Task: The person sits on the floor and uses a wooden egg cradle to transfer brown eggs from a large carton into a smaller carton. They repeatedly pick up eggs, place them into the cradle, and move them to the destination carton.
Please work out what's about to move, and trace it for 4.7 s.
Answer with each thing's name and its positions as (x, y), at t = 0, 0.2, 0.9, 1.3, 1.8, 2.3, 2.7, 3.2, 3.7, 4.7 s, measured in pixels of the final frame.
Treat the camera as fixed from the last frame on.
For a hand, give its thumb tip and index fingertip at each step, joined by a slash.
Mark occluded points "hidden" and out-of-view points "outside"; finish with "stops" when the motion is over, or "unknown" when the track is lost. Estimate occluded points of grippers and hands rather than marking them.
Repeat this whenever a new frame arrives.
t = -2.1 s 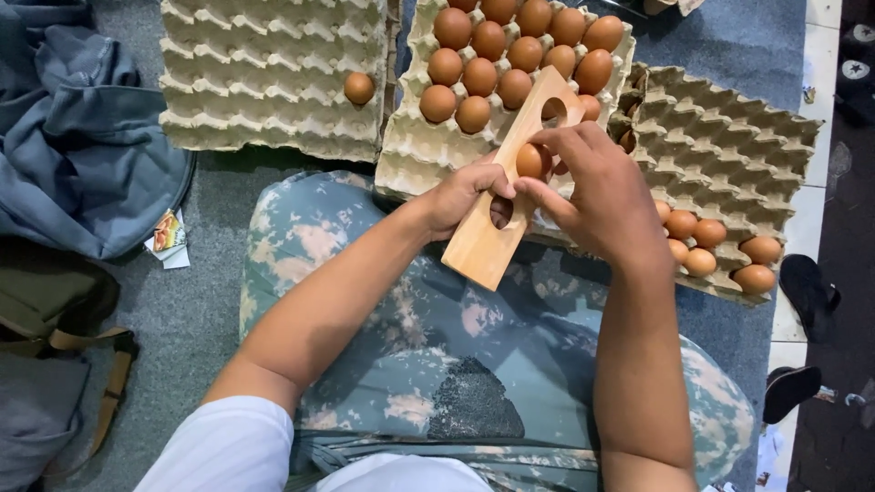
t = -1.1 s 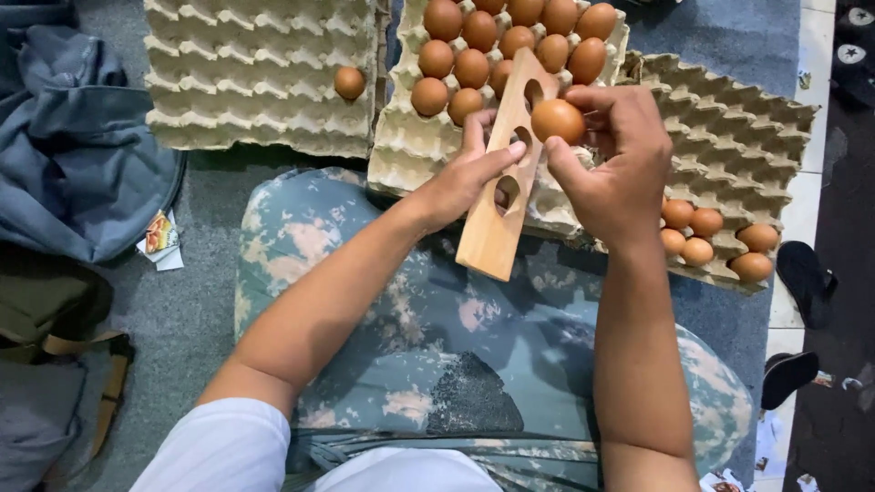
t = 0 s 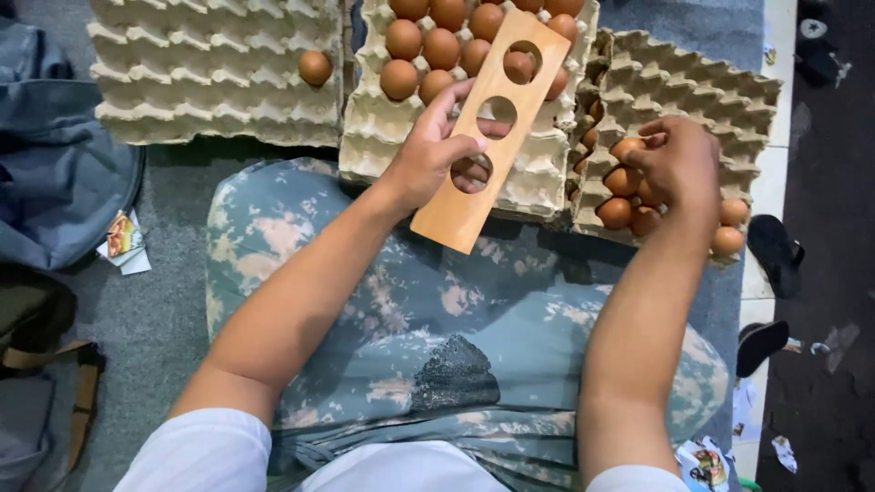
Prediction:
wooden board with three holes: (489, 133) (472, 106) (373, 55) (438, 101) (495, 158) stops
brown egg: (436, 87) (436, 87) (436, 87) (545, 56) (624, 149) (554, 157) hidden hidden hidden hidden
left hand: (474, 146)/(484, 85) (454, 130)/(463, 61) (351, 49)/outside (416, 95)/(444, 38) (489, 111)/(510, 92) (561, 170)/(559, 146) (590, 198)/(585, 204) (630, 194)/(603, 176) (641, 229)/(631, 205) (639, 212)/(635, 187)
right hand: (633, 158)/(644, 138) (637, 136)/(656, 125) (434, 125)/(432, 67) (526, 69)/(543, 40) (629, 160)/(637, 126) (559, 182)/(566, 137) (527, 217)/(549, 209) (560, 162)/(573, 181) (551, 164)/(562, 182) (555, 182)/(572, 182)

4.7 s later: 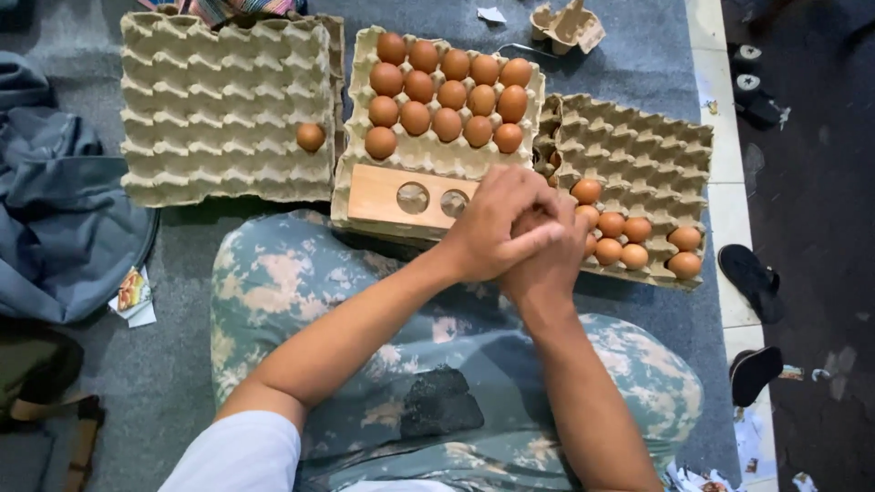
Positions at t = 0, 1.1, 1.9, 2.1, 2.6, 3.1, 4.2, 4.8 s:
wooden board with three holes: (435, 200) (435, 200) (435, 200) (441, 198) (441, 179) stops
brown egg: hidden hidden (496, 203) (493, 203) (505, 181) (497, 185) stops
left hand: (561, 233)/(556, 214) (557, 231)/(557, 210) (450, 199)/(438, 168) (431, 237)/(434, 168) (442, 204)/(447, 148) (442, 211)/(443, 154) stops
right hand: (502, 220)/(516, 219) (503, 195)/(522, 203) (483, 209)/(506, 184) (480, 212)/(495, 187) (497, 191)/(520, 153) (497, 203)/(492, 174) (492, 199)/(494, 171) (495, 205)/(486, 179)

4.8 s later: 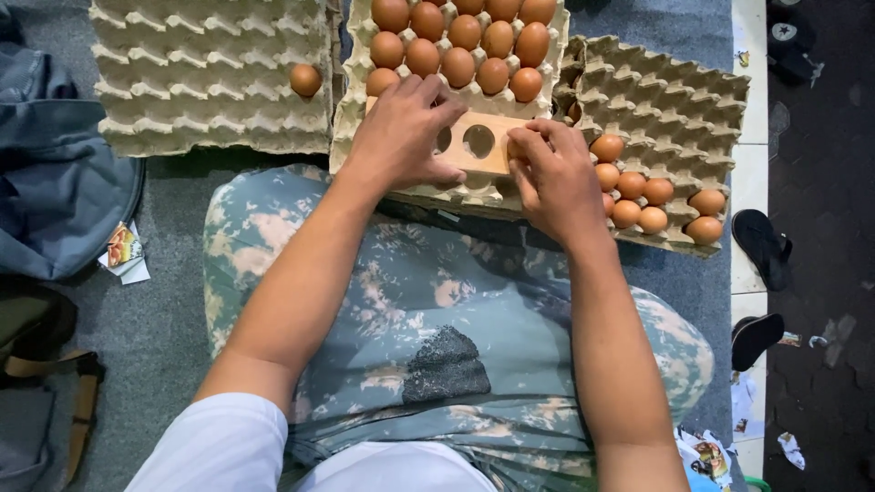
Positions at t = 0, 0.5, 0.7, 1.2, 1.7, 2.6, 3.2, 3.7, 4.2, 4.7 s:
brown egg: (520, 145) (522, 142) (521, 146) (525, 146) (637, 157) (627, 154) stops
brown egg: (526, 83) (526, 83) (526, 83) (526, 83) (526, 83) (549, 76) (531, 153) (548, 156) (527, 155) (511, 153)
right hand: (518, 165)/(512, 134) (525, 154)/(533, 120) (520, 160)/(527, 128) (523, 160)/(535, 131) (641, 154)/(646, 155) (548, 86)/(562, 68) (522, 174)/(537, 139) (537, 170)/(543, 128) (516, 170)/(535, 148) (515, 171)/(515, 136)

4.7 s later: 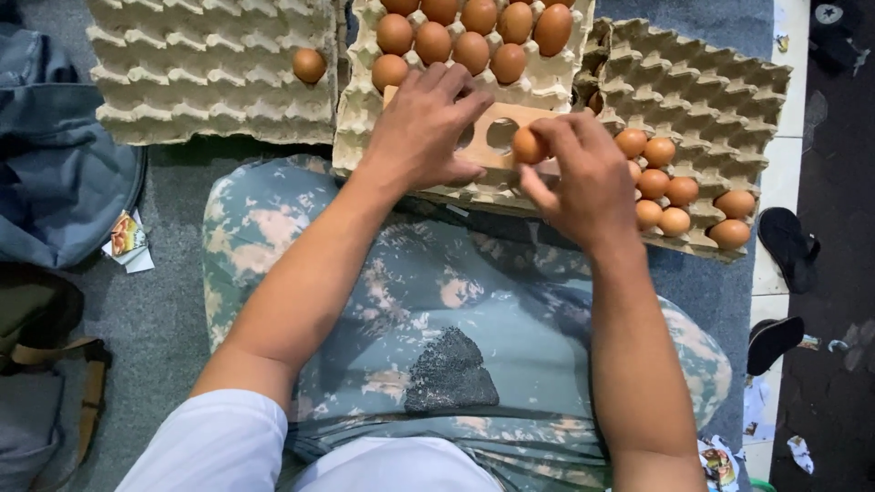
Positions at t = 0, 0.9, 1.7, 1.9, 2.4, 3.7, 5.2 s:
wooden board with three holes: (481, 131) (469, 71) (487, 127) (486, 132) stops
brown egg: (530, 145) (497, 135) (560, 134) (558, 140) stops
left hand: (472, 162)/(483, 99) (468, 116)/(453, 31) (479, 156)/(492, 92) (477, 161)/(490, 98) stops
right hand: (534, 164)/(537, 127) (533, 156)/(537, 132) (558, 158)/(567, 108) (553, 156)/(567, 115) (547, 155)/(565, 120) (549, 163)/(562, 129) (543, 164)/(564, 123)

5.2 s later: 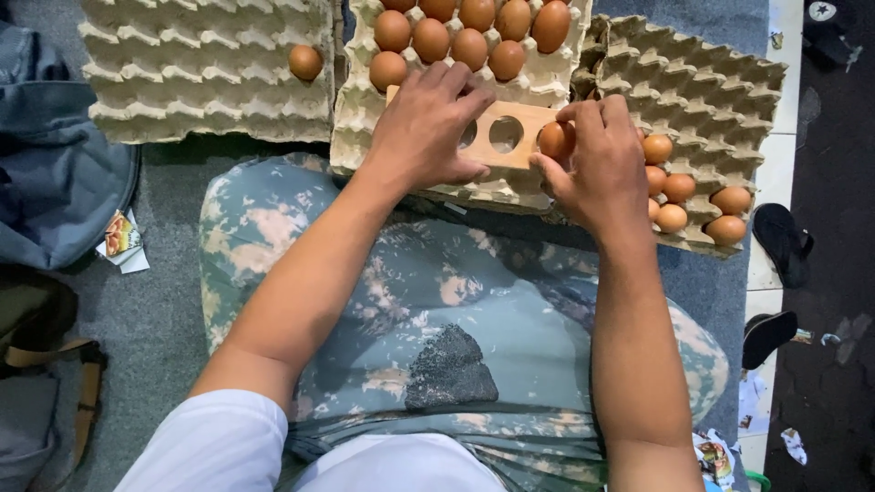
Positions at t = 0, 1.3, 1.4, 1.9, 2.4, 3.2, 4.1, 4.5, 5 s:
brown egg: (556, 139) (555, 140) (553, 138) (553, 145) (557, 144) (554, 143) (688, 162) (680, 154) (680, 154)
right hand: (542, 159)/(563, 118) (540, 153)/(570, 122) (538, 154)/(569, 132) (548, 162)/(562, 121) (542, 156)/(567, 126) (546, 157)/(559, 126) (683, 161)/(697, 156) (554, 97)/(563, 33) (502, 86)/(511, 43)

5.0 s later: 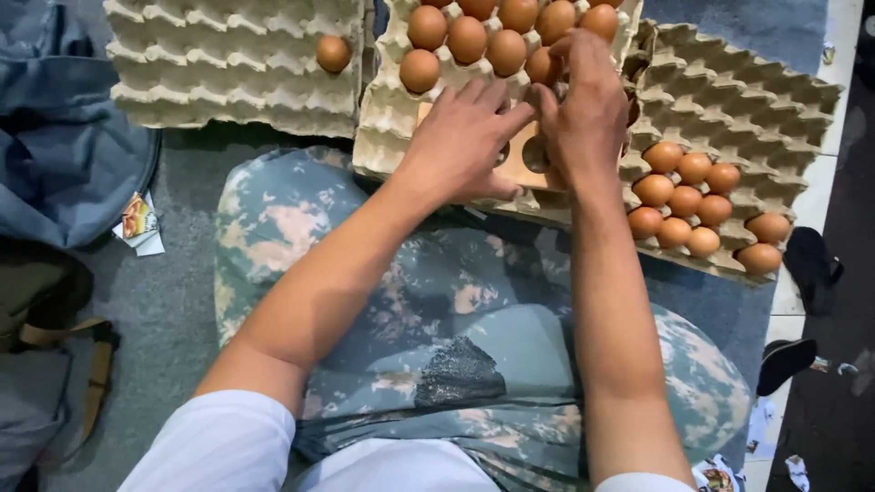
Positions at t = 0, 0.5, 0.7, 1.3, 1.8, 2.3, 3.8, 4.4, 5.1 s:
brown egg: (544, 66) (642, 140) (625, 178) (616, 151) (590, 160) (594, 158) (595, 165) (595, 160) (609, 155)
left hand: (510, 181)/(526, 107) (505, 196)/(520, 124) (501, 187)/(525, 125) (498, 178)/(524, 115) (499, 166)/(527, 109) (497, 171)/(536, 104) (452, 167)/(490, 98) (468, 167)/(507, 98) (466, 170)/(504, 96)
right hand: (541, 90)/(558, 47) (633, 155)/(656, 142) (624, 192)/(644, 163) (608, 168)/(637, 131) (589, 187)/(596, 144) (590, 186)/(601, 137) (582, 187)/(596, 148) (589, 184)/(601, 138) (607, 175)/(624, 141)

